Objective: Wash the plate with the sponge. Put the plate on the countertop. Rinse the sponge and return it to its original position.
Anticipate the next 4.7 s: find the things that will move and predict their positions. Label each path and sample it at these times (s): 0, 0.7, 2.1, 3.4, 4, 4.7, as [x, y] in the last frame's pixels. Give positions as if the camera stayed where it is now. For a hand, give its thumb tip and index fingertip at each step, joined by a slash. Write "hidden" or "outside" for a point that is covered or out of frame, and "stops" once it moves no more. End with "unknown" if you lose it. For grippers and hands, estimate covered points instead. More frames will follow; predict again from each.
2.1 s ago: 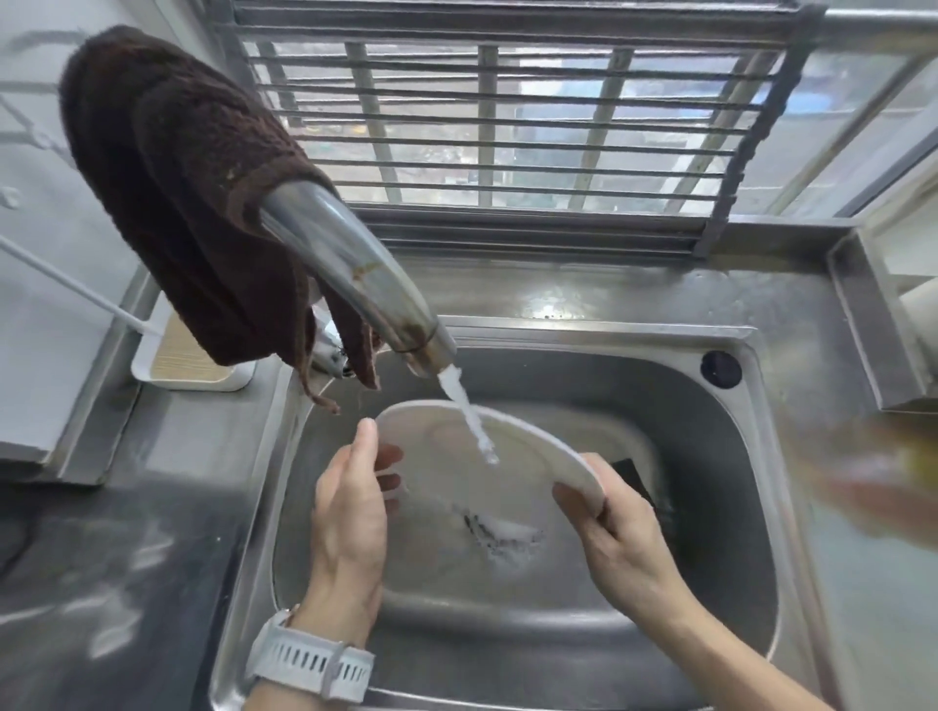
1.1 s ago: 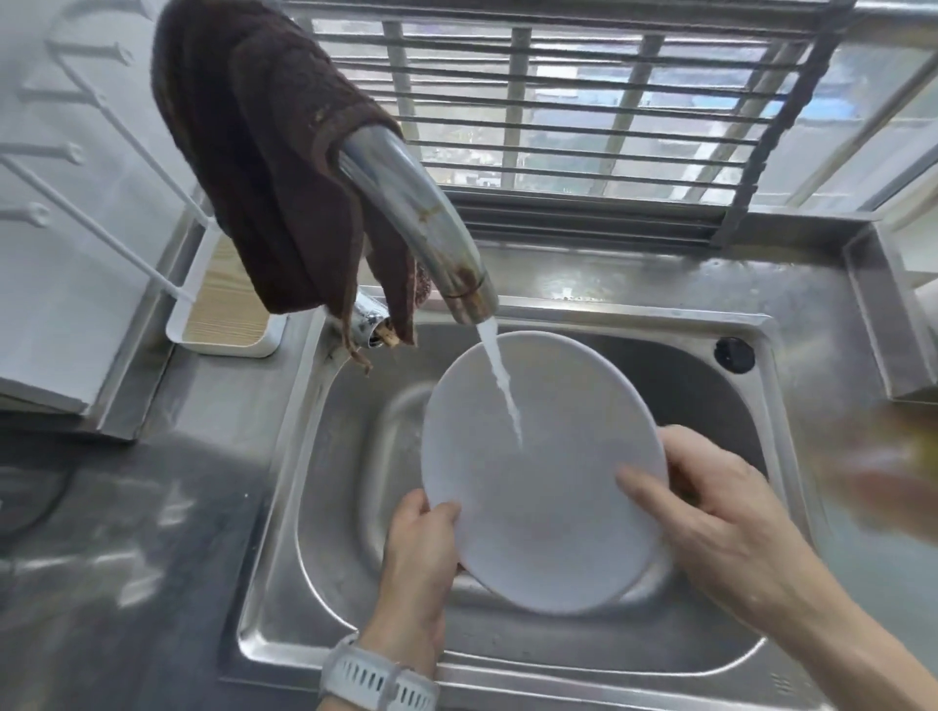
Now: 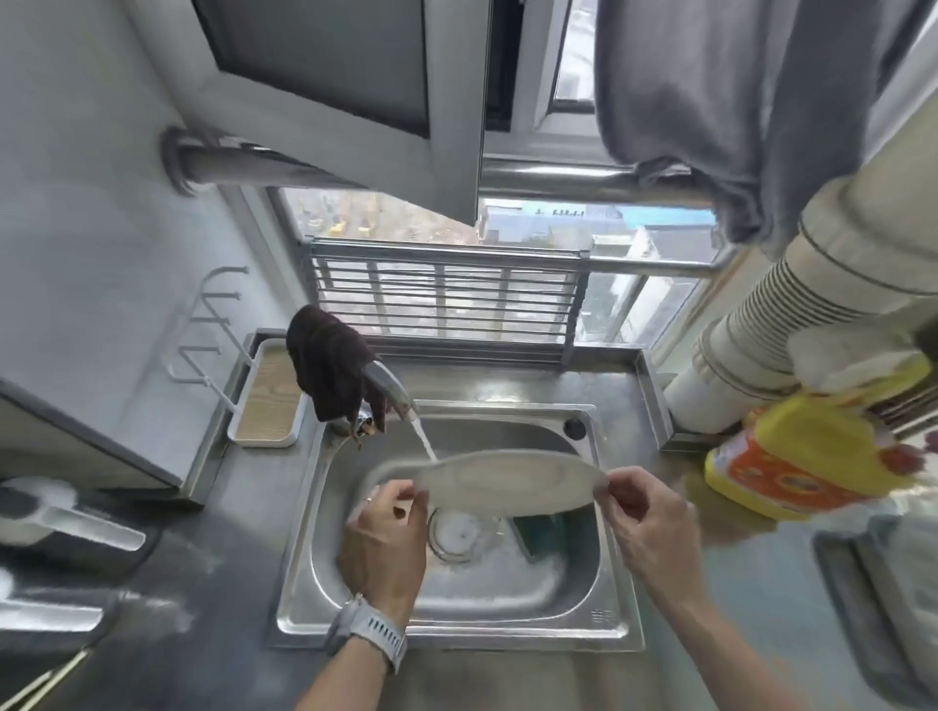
white round plate: [509, 482] [496, 504] [739, 616] [719, 591] stops
green scouring sponge: [538, 534] [538, 534] [538, 534] [531, 513] [521, 494] [548, 385]
left hand: [423, 481]/[418, 491] [408, 503]/[406, 505] [672, 576]/[662, 574] [508, 509]/[516, 507] [509, 492]/[512, 479] [533, 400]/[530, 383]
right hand: [592, 489]/[598, 493] [590, 515]/[588, 514] [841, 621]/[841, 607] [544, 513]/[549, 498] [540, 523]/[542, 484] [579, 385]/[558, 369]

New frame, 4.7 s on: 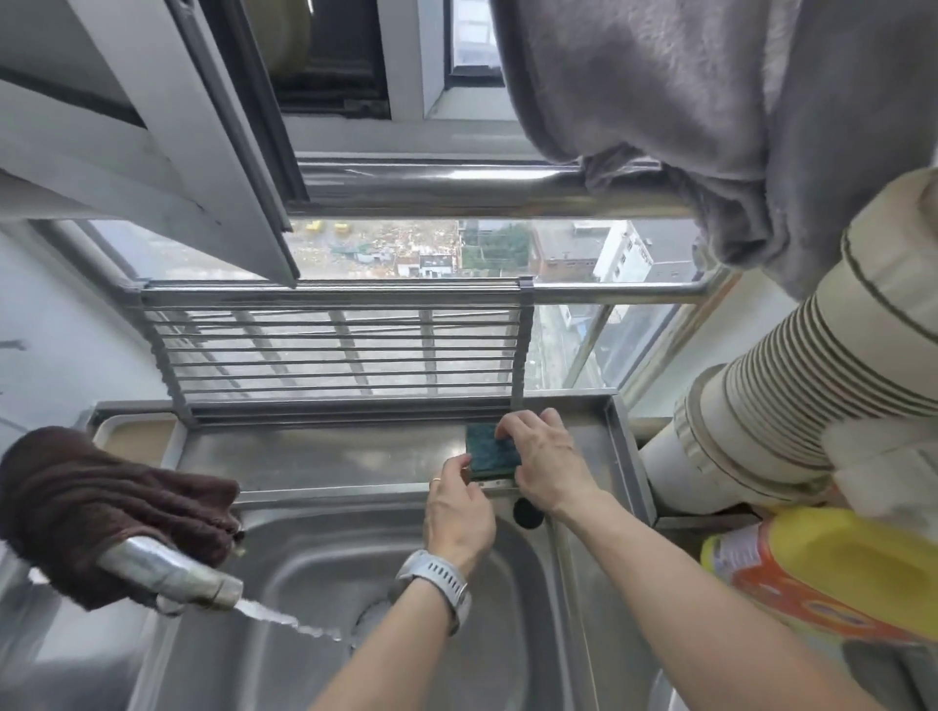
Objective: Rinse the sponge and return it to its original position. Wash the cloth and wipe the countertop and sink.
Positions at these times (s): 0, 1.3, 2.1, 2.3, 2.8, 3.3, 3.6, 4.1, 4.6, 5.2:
yellow detergent bottle with red pump: [828, 579] outside [622, 421] [622, 418] [628, 433] stops
dark brown cloth: [103, 513] [103, 513] [103, 513] [103, 513] [103, 513] [125, 502] [85, 592] [351, 628] [342, 617] [336, 652]
left hand: [467, 484]/[466, 456] outside [630, 507]/[640, 470] [628, 508]/[646, 475] [92, 473]/[109, 415] outside/[49, 495] outside [293, 615]/[320, 630] [296, 632]/[326, 620] [336, 676]/[337, 578]
right hand: [529, 456]/[501, 435] outside [675, 420]/[686, 417] [671, 419]/[684, 412] [250, 444]/[252, 446] [83, 453]/[114, 437] [33, 488]/[96, 422] [333, 610]/[325, 563] [337, 590]/[349, 598] [312, 662]/[301, 635]

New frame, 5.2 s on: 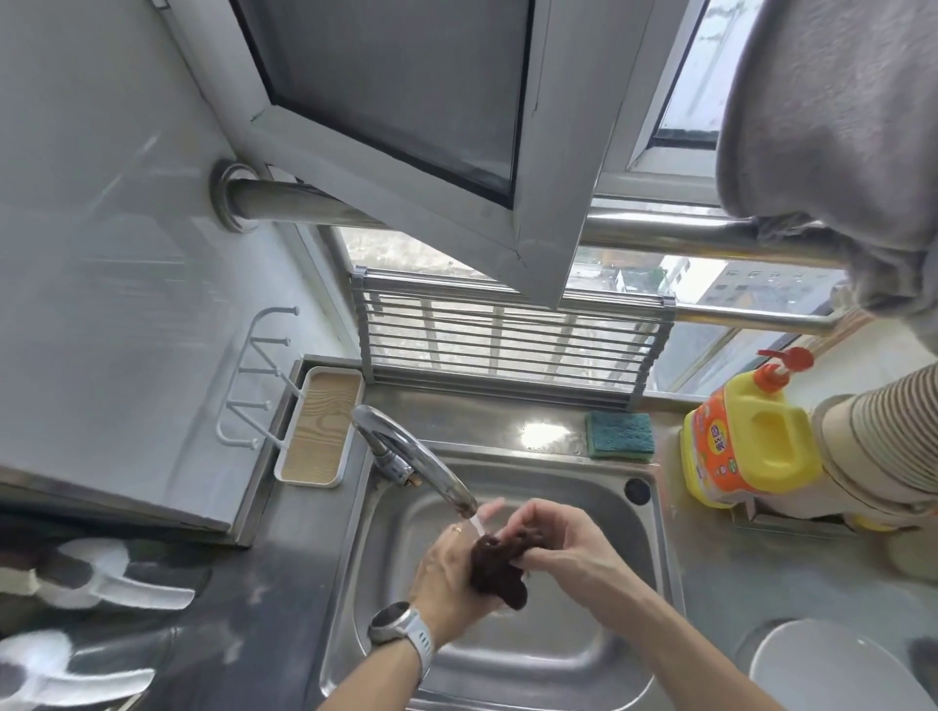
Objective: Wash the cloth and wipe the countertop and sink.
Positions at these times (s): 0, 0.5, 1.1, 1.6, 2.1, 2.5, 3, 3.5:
dark brown cloth: [501, 564] [503, 557] [498, 563] [481, 567] [506, 576] [517, 584] [538, 595] [687, 536]
left hand: [511, 579]/[506, 513] [495, 554]/[504, 544] [483, 542]/[487, 526] [459, 568]/[458, 547] [502, 596]/[503, 591] [545, 624]/[517, 606] [555, 593]/[543, 597] [655, 557]/[659, 554]
right hand: [517, 562]/[510, 543] [510, 540]/[505, 531] [507, 511]/[478, 536] [467, 601]/[486, 582] [526, 606]/[532, 582] [520, 571]/[533, 577] [559, 599]/[556, 574] [730, 571]/[723, 532]

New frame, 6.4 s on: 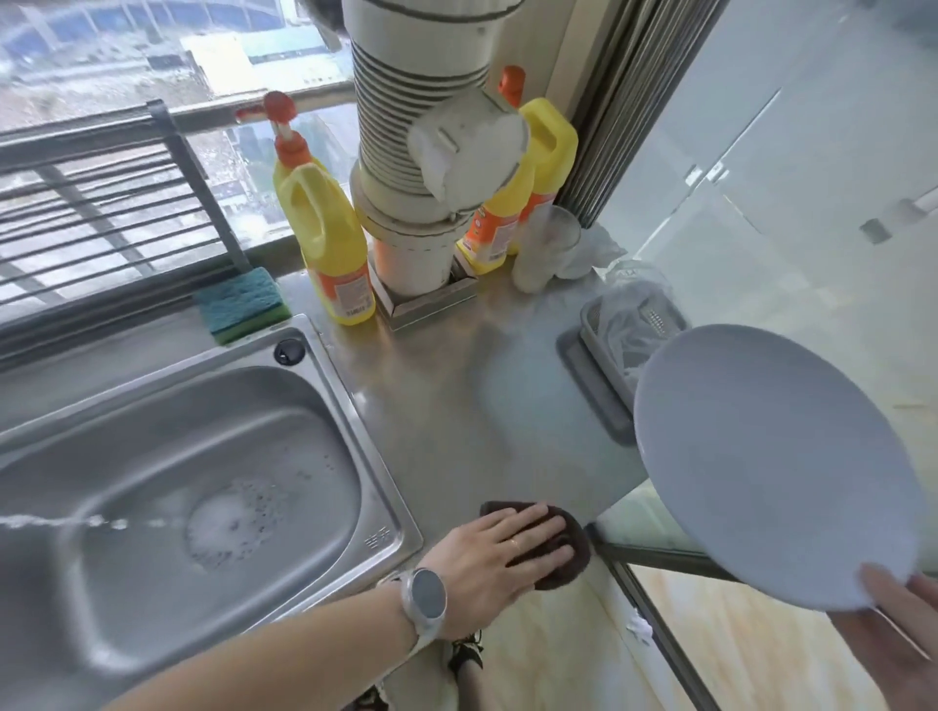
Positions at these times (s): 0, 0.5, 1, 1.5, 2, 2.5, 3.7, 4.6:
dark brown cloth: hidden hidden hidden [440, 483] [398, 520] [406, 556] [241, 686] outside

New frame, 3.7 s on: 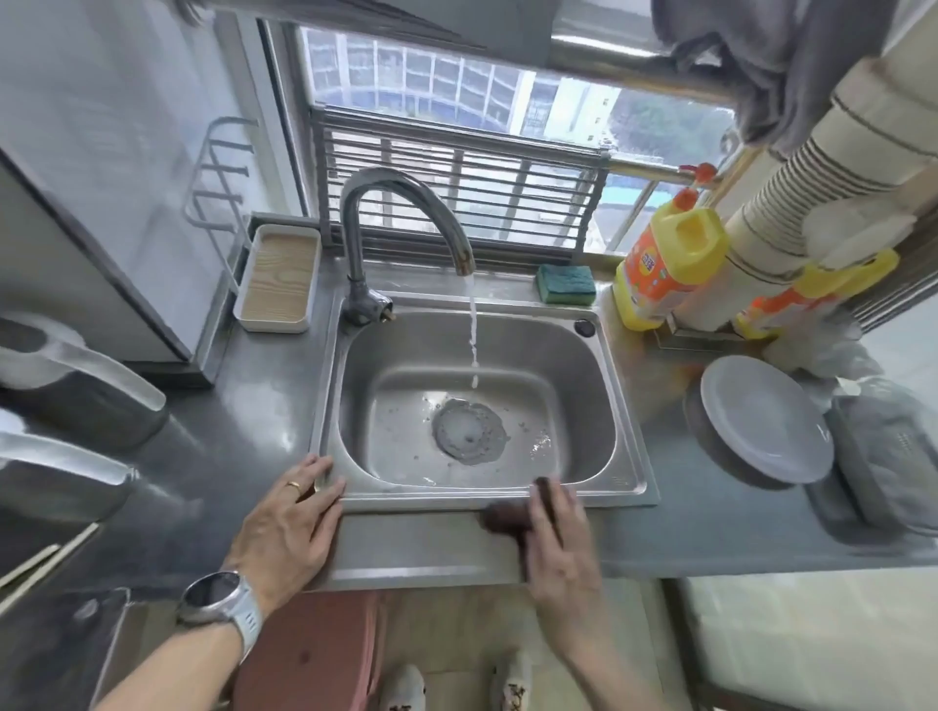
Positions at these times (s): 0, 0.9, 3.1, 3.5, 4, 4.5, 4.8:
dark brown cloth: [519, 516] [245, 403] [564, 364] [529, 316] [498, 274] [508, 278] [413, 272]
left hand: [336, 505]/[339, 490] [172, 528]/[195, 504] [364, 461]/[349, 461] unknown
right hand: [542, 535]/[547, 493] [256, 406]/[256, 368] [571, 349]/[553, 345] unknown

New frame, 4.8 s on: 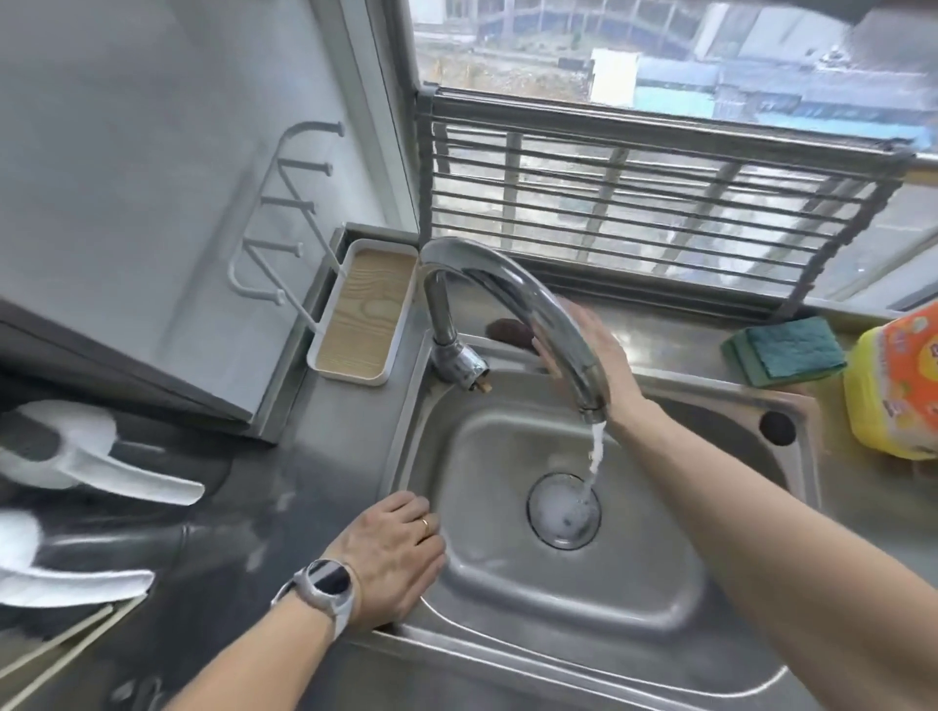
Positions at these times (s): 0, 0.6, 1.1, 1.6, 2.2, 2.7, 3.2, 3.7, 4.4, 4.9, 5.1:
dark brown cloth: [519, 333] [608, 558] [451, 418] [615, 646] [517, 631] [505, 632] [698, 445] [463, 584] [514, 625] [528, 404] [484, 409]
left hand: [451, 551]/[431, 559] [449, 551]/[426, 559] [387, 512]/[404, 472] [379, 499]/[397, 465] [415, 505]/[413, 479] [470, 567]/[458, 554] [480, 575]/[444, 580] [425, 541]/[423, 483] [446, 548]/[443, 515] [453, 550]/[440, 558] [452, 545]/[440, 556]
right hand: [529, 340]/[545, 315] [622, 567]/[612, 551] [450, 410]/[444, 404] [619, 637]/[626, 675] [515, 675]/[518, 636] [504, 650]/[502, 644] [724, 485]/[741, 492] [437, 565]/[425, 572] [511, 625]/[518, 643] [567, 416]/[543, 413] [521, 422]/[518, 416]

